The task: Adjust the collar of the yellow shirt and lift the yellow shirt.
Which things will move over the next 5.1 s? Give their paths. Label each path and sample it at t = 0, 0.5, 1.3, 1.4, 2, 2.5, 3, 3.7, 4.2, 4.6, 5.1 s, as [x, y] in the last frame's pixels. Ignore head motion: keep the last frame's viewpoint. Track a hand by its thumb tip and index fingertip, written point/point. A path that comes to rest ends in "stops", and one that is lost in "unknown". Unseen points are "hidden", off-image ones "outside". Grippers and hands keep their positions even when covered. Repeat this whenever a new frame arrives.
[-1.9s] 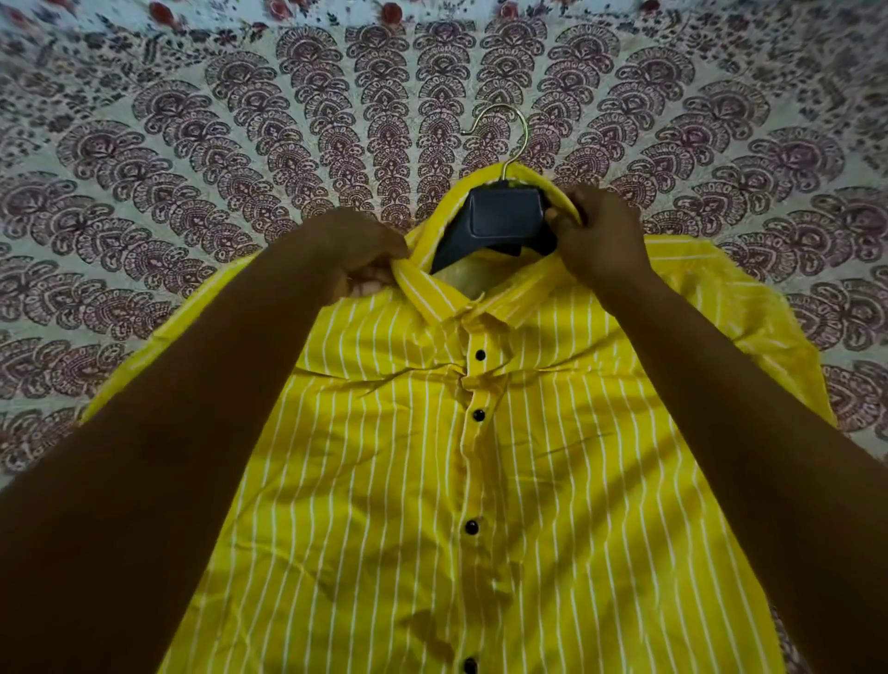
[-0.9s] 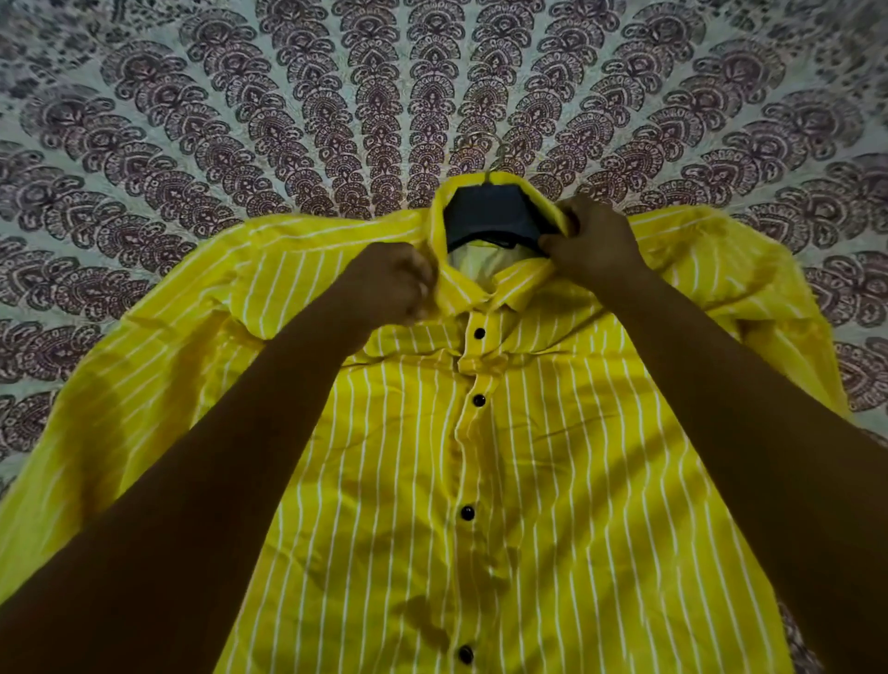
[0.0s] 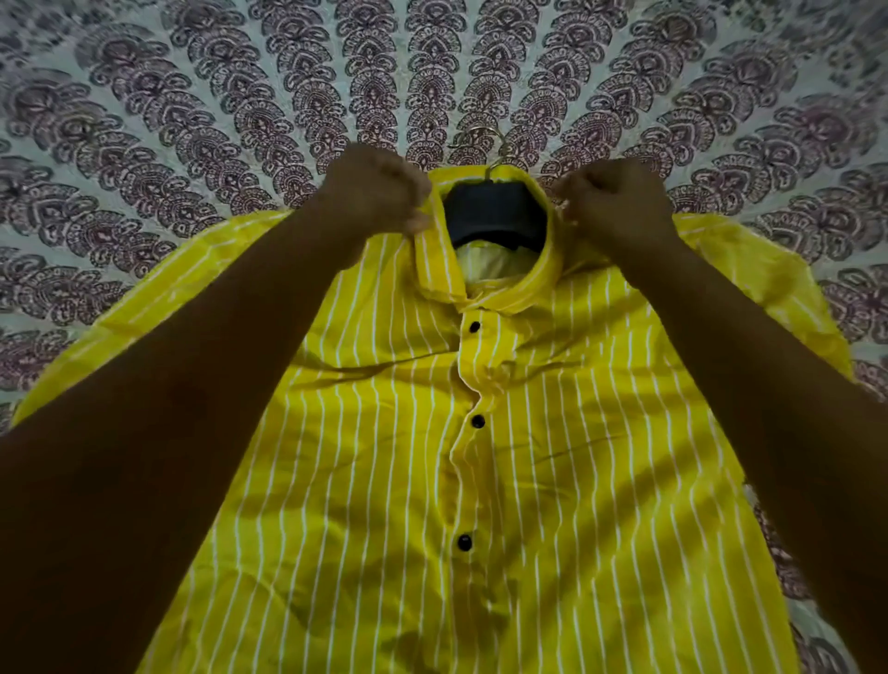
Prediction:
left hand: [424, 204]/[442, 198] [419, 287]/[396, 264] unknown
right hand: [556, 177]/[559, 198] [555, 263]/[583, 257] unknown

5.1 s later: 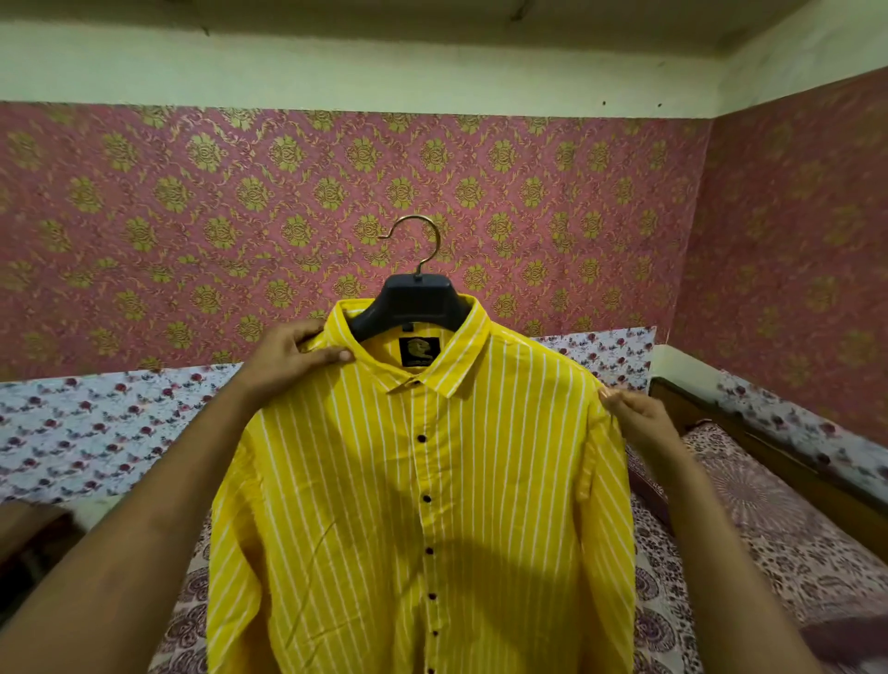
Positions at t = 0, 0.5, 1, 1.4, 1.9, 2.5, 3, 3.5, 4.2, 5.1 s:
yellow striped shirt on a black hanger: [426, 507] [419, 514] [428, 524] [437, 526] [418, 500] [416, 476] [471, 494] outside hidden hidden
left hand: [351, 354]/[348, 345] [354, 364]/[348, 350] [341, 319]/[348, 316] [360, 333]/[358, 325] [342, 334]/[337, 330] [329, 303]/[333, 310] [397, 297]/[371, 322] outside/[875, 404] unknown
right hand: [596, 384]/[590, 411] [553, 341]/[559, 331] [464, 353]/[479, 331] [468, 353]/[490, 332] [485, 335]/[523, 360] [461, 303]/[510, 297] [539, 314]/[599, 344] unknown

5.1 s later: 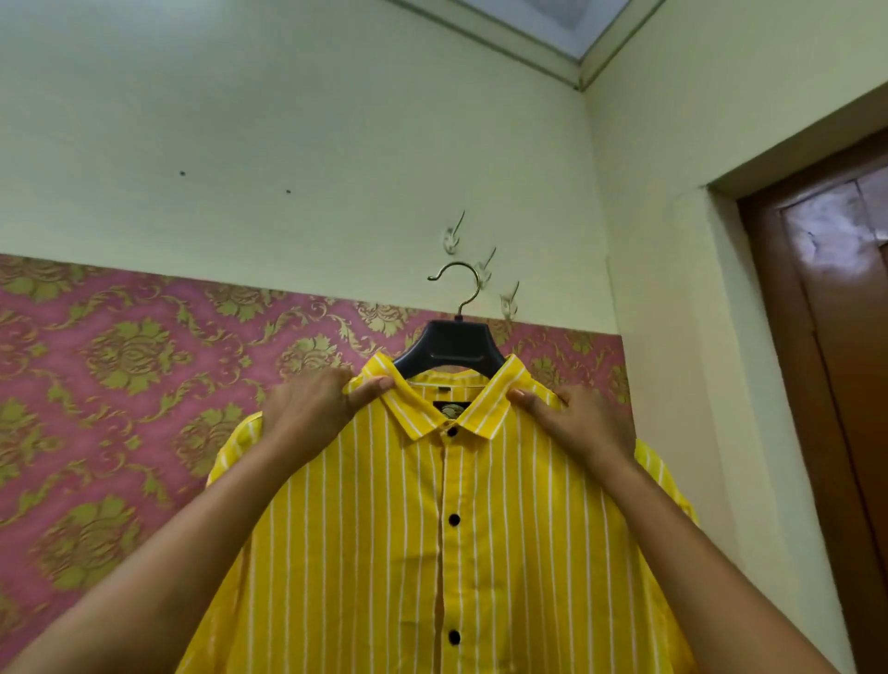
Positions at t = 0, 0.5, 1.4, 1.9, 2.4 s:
yellow striped shirt on a black hanger: [452, 556] [462, 412] [450, 379] [455, 396] [471, 427]
left hand: [393, 381]/[352, 388] [428, 295]/[388, 300] [420, 265]/[378, 268] [423, 274]/[389, 269] [435, 333]/[421, 295]
right hand: [507, 388]/[546, 414] [508, 306]/[530, 318] [485, 277]/[507, 286] [494, 291]/[512, 288] [506, 348]/[522, 316]

